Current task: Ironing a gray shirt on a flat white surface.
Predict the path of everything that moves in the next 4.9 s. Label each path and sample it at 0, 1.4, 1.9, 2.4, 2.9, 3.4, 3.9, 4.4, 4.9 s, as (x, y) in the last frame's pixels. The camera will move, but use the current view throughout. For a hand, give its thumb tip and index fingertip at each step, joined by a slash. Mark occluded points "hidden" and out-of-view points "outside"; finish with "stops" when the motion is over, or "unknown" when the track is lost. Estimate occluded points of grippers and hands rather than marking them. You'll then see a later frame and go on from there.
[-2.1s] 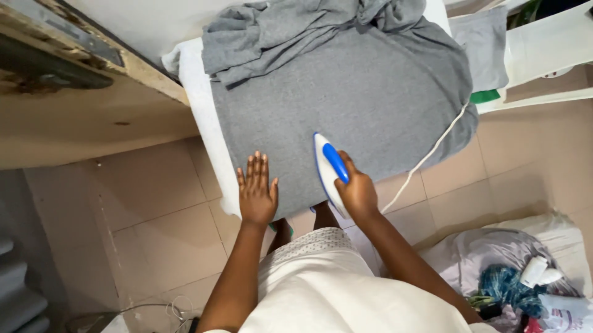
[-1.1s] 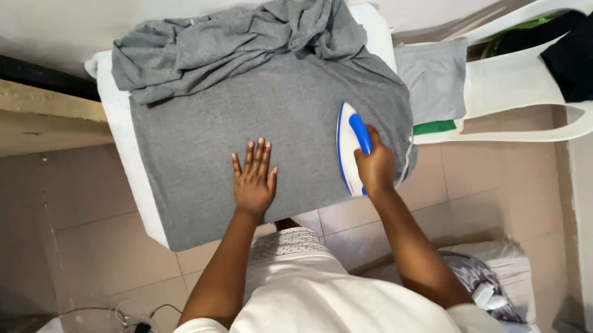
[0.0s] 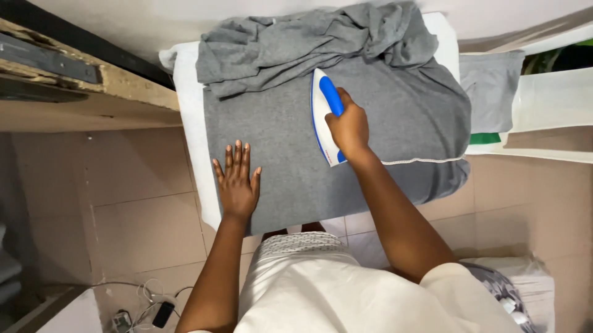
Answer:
blue and white iron: (328, 115) (278, 193) (327, 151) (396, 134) (484, 110) (534, 18) (484, 25) (476, 29) (479, 21)
gray shirt: (324, 116) (324, 116) (324, 116) (324, 116) (324, 116) (326, 124) (332, 116) (339, 116) (339, 116)
left hand: (259, 168)/(246, 145) (215, 169)/(209, 147) (291, 176)/(294, 158) (339, 156)/(338, 135) (423, 104)/(422, 88) (439, 78)/(447, 64) (418, 78)/(422, 66) (464, 71)/(468, 47) (475, 75)/(472, 59)
right hand: (331, 117)/(339, 88) (284, 208)/(265, 182) (334, 155)/(342, 128) (401, 140)/(409, 116) (482, 124)/(490, 108) (504, 56)/(527, 34) (454, 61)/(473, 40) (449, 63)/(461, 45) (467, 88)/(484, 68)

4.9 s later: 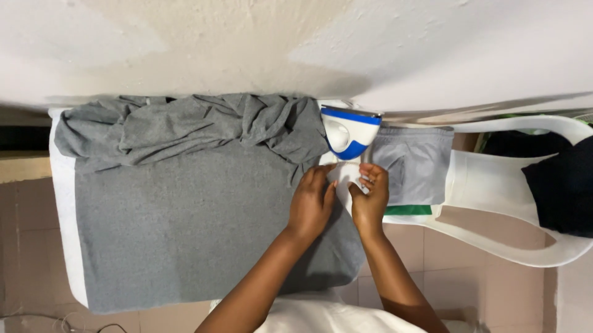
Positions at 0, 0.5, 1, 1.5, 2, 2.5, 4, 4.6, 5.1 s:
gray shirt: (206, 200) (206, 200) (197, 197) (195, 195) (194, 203) (179, 212) (185, 185) (177, 196) (202, 195)
left hand: (332, 184)/(331, 166) (274, 228)/(277, 217) (140, 258)/(126, 243) (121, 268)/(87, 258) (105, 258)/(109, 243) (69, 186)/(64, 174) (89, 136)/(69, 118) (112, 206)/(70, 188) (116, 265)/(96, 264)
right hand: (348, 183)/(364, 166) (311, 231)/(340, 208) (297, 261)/(311, 250) (270, 265)/(295, 245) (292, 251)/(297, 245) (292, 203)/(297, 186) (278, 140)/(287, 129) (267, 191)/(284, 161) (298, 249)/(325, 249)

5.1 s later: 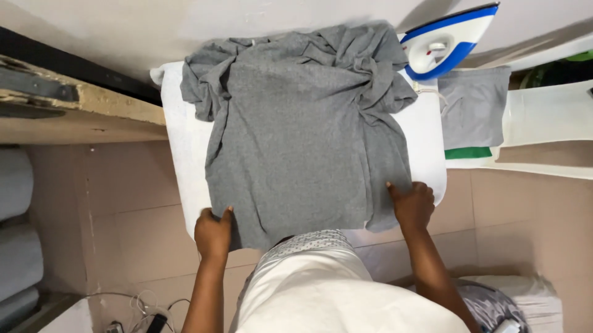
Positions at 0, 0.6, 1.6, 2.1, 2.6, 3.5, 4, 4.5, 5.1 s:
gray shirt: (302, 137) (300, 133) (295, 138) (305, 140) (311, 135) (307, 122) (299, 112) (292, 111) (305, 129)
left hand: (230, 208)/(210, 210) (197, 178)/(198, 176) (269, 233)/(264, 235) (305, 235)/(298, 227) (324, 217)/(325, 205) (244, 118)/(220, 109) (205, 85)/(202, 78) (219, 112)/(180, 93) (314, 202)/(303, 190)
right hand: (389, 184)/(414, 183) (416, 150)/(408, 151) (332, 215)/(342, 219) (337, 229)/(339, 224) (412, 176)/(413, 179) (363, 95)/(398, 76) (394, 58)/(400, 36) (383, 78)/(412, 36) (410, 176)/(426, 166)

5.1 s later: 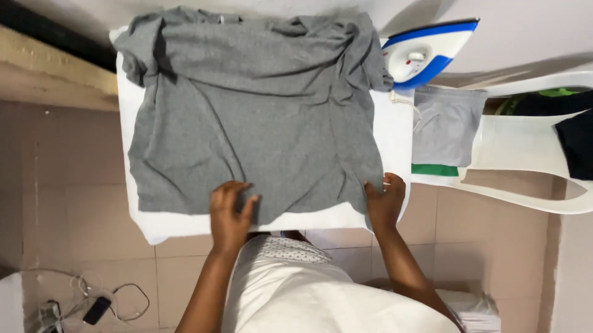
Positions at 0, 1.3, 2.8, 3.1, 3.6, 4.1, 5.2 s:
blue and white iron: (423, 54) (423, 54) (423, 54) (423, 54) (423, 54) (423, 54) (327, 154)
gray shirt: (257, 118) (254, 120) (255, 90) (256, 93) (264, 111) (270, 104) (249, 115)
left hand: (256, 198)/(246, 185) (216, 134)/(213, 129) (205, 33)/(193, 22) (246, 92)/(240, 70) (349, 114)/(358, 103) (398, 73)/(400, 53) (267, 121)/(263, 96)
right hand: (366, 183)/(383, 175) (373, 147)/(385, 138) (357, 65)/(374, 45) (391, 127)/(402, 110) (406, 134)/(412, 131) (396, 137)/(405, 137) (328, 151)/(329, 139)

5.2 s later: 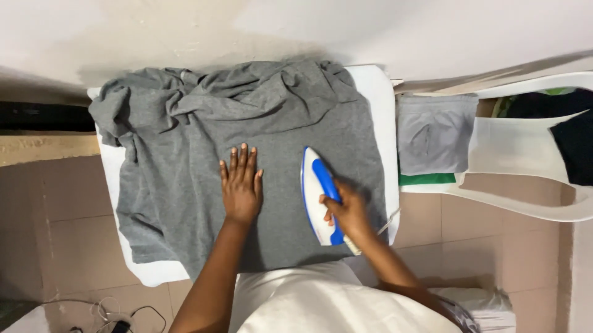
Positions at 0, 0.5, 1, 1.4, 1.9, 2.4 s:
blue and white iron: (321, 197) (299, 179) (330, 173) (365, 171) (371, 162) (360, 242)
left hand: (260, 171)/(254, 147) (248, 173)/(242, 149) (248, 169)/(243, 146) (249, 166)/(243, 144) (250, 167)/(244, 144) (280, 233)/(269, 212)
right hand: (320, 199)/(321, 185) (296, 173)/(308, 171) (332, 166)/(344, 169) (371, 169)/(386, 169) (379, 156)/(392, 152) (365, 255)/(374, 248)

